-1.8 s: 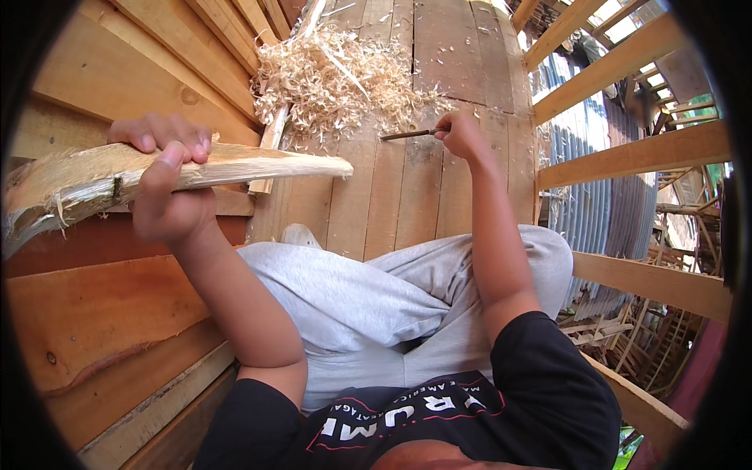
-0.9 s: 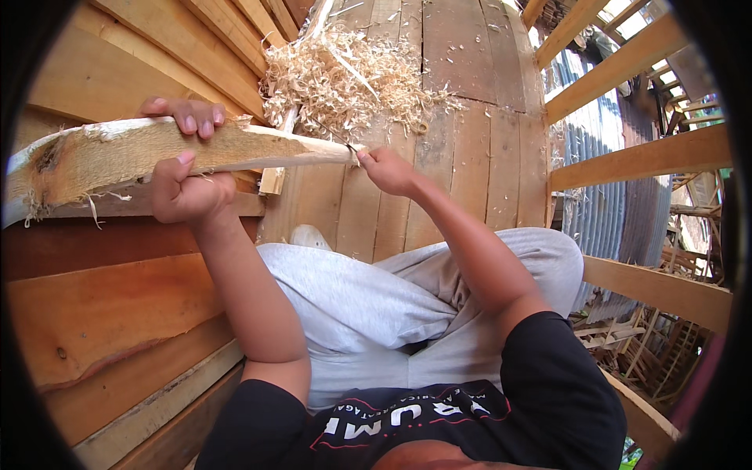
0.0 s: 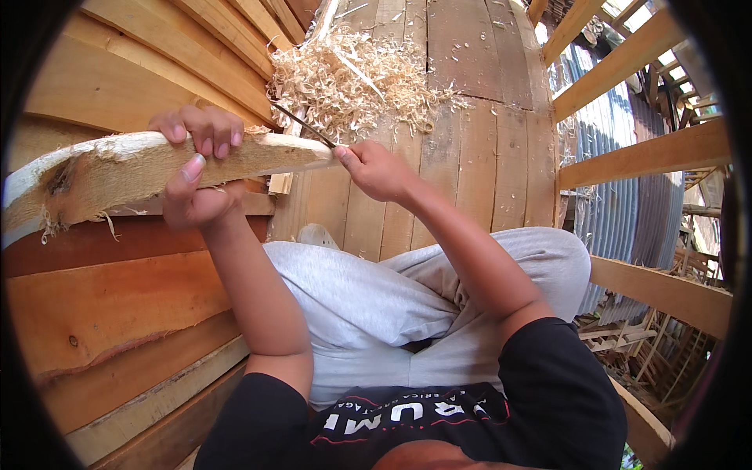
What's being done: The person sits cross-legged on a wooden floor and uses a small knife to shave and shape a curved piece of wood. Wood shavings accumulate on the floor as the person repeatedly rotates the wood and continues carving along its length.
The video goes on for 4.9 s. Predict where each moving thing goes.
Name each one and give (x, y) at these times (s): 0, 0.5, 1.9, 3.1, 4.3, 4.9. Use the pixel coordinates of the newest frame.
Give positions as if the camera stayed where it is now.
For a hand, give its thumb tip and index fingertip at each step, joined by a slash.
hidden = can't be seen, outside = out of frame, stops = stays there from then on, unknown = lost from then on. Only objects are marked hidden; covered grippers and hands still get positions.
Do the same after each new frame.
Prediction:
curved piece of wood: (211, 168) (177, 164) (176, 162) (185, 160) (189, 167) (204, 178)
small knife: (320, 135) (329, 149) (370, 153) (378, 156) (380, 156) (353, 146)
left hand: (194, 173)/(177, 133) (217, 175)/(200, 131) (203, 177)/(188, 134) (197, 180)/(181, 139) (205, 188)/(187, 151) (187, 189)/(168, 145)
right hand: (337, 149)/(355, 174) (337, 153)/(355, 175) (371, 153)/(388, 169) (380, 157)/(392, 170) (380, 154)/(394, 170) (361, 151)/(377, 174)

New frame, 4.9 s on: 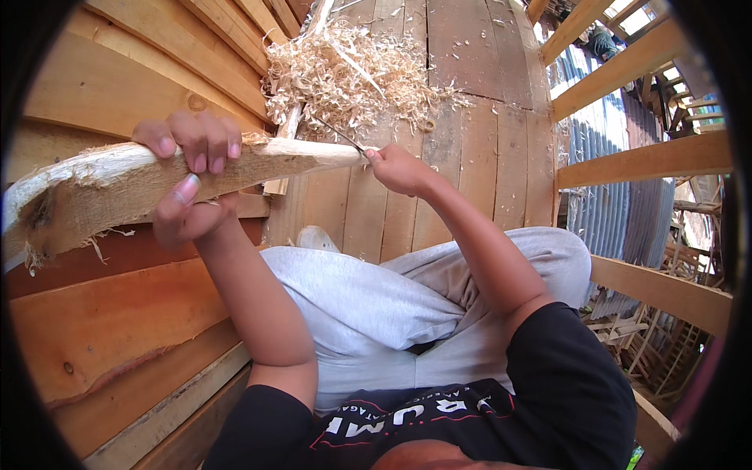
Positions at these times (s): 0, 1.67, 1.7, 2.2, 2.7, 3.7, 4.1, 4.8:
curved piece of wood: (206, 182) (198, 185) (197, 185) (197, 182) (193, 189) (185, 202) (190, 205) (211, 166)
small knife: (355, 146) (383, 147) (382, 146) (374, 133) (378, 126) (413, 92) (372, 143) (359, 141)
left hand: (186, 196)/(163, 144) (217, 203)/(191, 157) (217, 203)/(191, 157) (219, 200)/(193, 157) (209, 210)/(178, 166) (209, 216)/(180, 179) (216, 229)/(188, 196) (167, 192)/(162, 141)
right hand: (364, 151)/(380, 175) (381, 143)/(398, 161) (382, 142)/(399, 160) (377, 135)/(404, 160) (382, 130)/(402, 159) (418, 114)/(426, 122) (383, 150)/(394, 168) (364, 147)/(386, 170)

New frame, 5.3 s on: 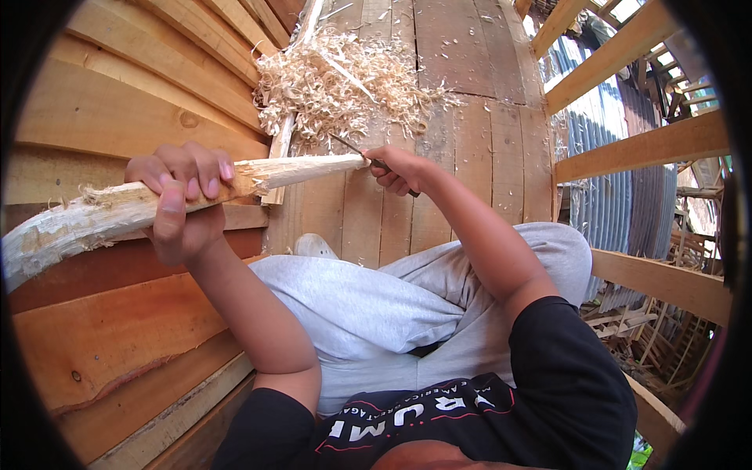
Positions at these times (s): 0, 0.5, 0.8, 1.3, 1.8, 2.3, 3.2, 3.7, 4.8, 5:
curved piece of wood: (200, 200) (215, 201) (232, 192) (218, 200) (234, 191) (244, 187) (216, 184) (197, 188) (177, 199) (169, 204)
small knife: (369, 160) (382, 136) (383, 130) (416, 95) (408, 97) (381, 111) (372, 137) (378, 144) (352, 135) (350, 148)
left hand: (171, 200)/(160, 186) (151, 239)/(142, 228) (161, 247)/(151, 236) (140, 253)/(129, 238) (173, 231)/(156, 212) (185, 234)/(170, 214) (194, 202)/(143, 151) (166, 196)/(135, 144) (195, 214)/(157, 171) (193, 216)/(156, 174)
right hand: (366, 155)/(385, 169) (379, 130)/(398, 149) (380, 124)/(402, 146) (410, 108)/(423, 129) (410, 114)/(418, 115) (395, 122)/(401, 131) (380, 150)/(388, 154) (386, 153)/(386, 176) (377, 143)/(376, 161) (367, 145)/(371, 161)

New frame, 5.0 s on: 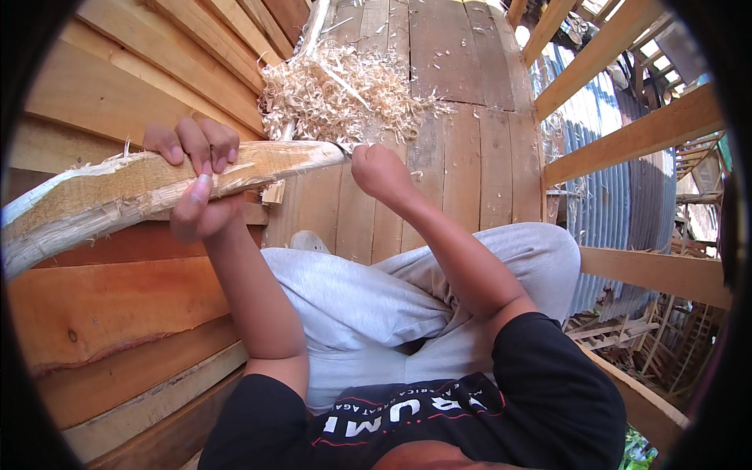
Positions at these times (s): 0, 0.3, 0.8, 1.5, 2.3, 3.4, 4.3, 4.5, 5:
curved piece of wood: (182, 176) (177, 173) (175, 184) (174, 177) (175, 179) (200, 184) (205, 178) (178, 185) (190, 137)
small knife: (345, 150) (355, 145) (349, 152) (356, 145) (371, 148) (364, 149) (367, 144) (341, 155) (376, 150)
left hand: (201, 187)/(173, 151) (195, 178)/(169, 144) (203, 192)/(174, 158) (191, 183)/(168, 151) (198, 191)/(172, 158) (185, 198)/(160, 165) (183, 188)/(159, 159) (189, 203)/(164, 171) (191, 151)/(161, 97)
right hand: (361, 147)/(366, 163) (368, 144)/(371, 158) (363, 147)/(368, 164) (374, 147)/(378, 162) (384, 154)/(388, 161) (374, 152)/(377, 160) (388, 153)/(388, 171) (367, 146)/(372, 160) (380, 144)/(394, 165)

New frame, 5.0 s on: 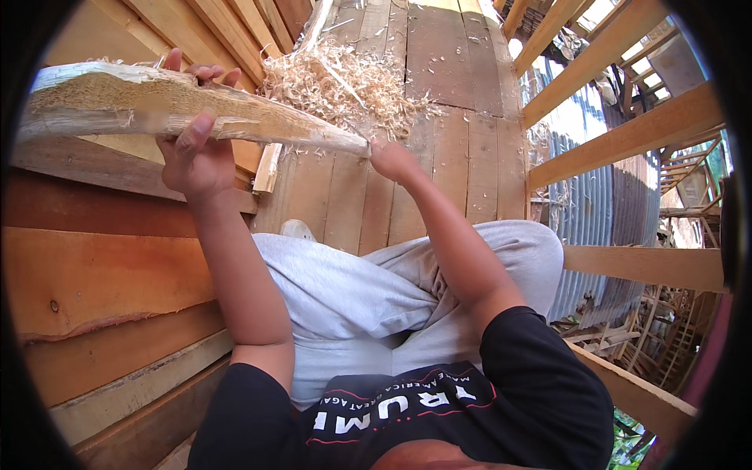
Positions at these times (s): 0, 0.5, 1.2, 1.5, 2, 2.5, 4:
curved piece of wood: (206, 103) (183, 80) (192, 60) (191, 68) (189, 65) (207, 104) (193, 117)
small knife: (369, 147) (339, 128) (362, 139) (366, 138) (369, 142) (371, 147) (345, 140)
left hand: (206, 115)/(182, 62) (230, 49)/(228, 56) (233, 23)/(231, 37) (230, 32)/(229, 45) (226, 31)/(223, 44) (190, 65)/(199, 73) (171, 82)/(180, 85)
right hand: (374, 141)/(385, 162) (346, 137)/(345, 150) (367, 143)/(363, 163) (364, 138)/(363, 156) (372, 145)/(371, 161) (376, 149)/(378, 167) (351, 151)/(356, 170)

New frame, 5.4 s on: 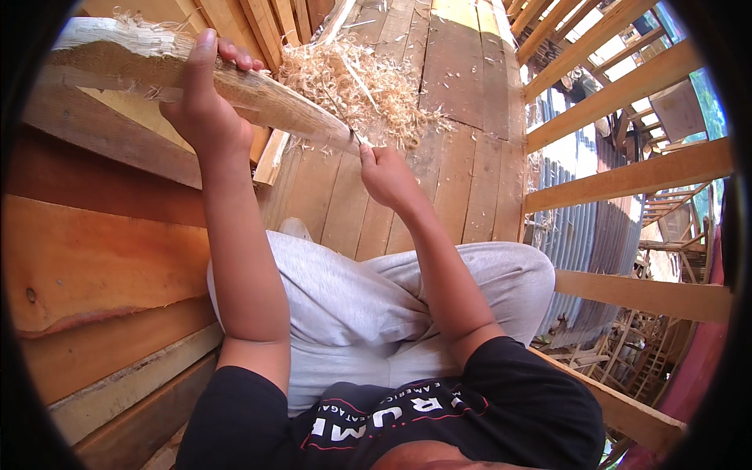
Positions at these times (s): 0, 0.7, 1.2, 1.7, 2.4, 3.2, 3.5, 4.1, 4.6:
curved piece of wood: (223, 85) (225, 83) (223, 88) (226, 87) (308, 81) (266, 101) (259, 108) (255, 103) (250, 100)
small knife: (356, 137) (379, 148) (374, 152) (388, 162) (393, 167) (375, 154) (376, 158) (383, 155) (386, 155)
left hand: (207, 36)/(215, 45) (212, 37)/(217, 42) (211, 42)/(209, 47) (216, 40)/(207, 41) (288, 34)/(299, 33) (194, 51)/(203, 59) (184, 58)/(191, 66) (186, 54)/(195, 65) (193, 49)/(201, 59)
right hand: (364, 149)/(368, 171) (387, 155)/(389, 179) (381, 165)/(384, 186) (399, 170)/(412, 197) (391, 166)/(403, 187) (382, 162)/(390, 182) (389, 176)/(397, 197) (387, 160)/(397, 177) (391, 163)/(402, 182)

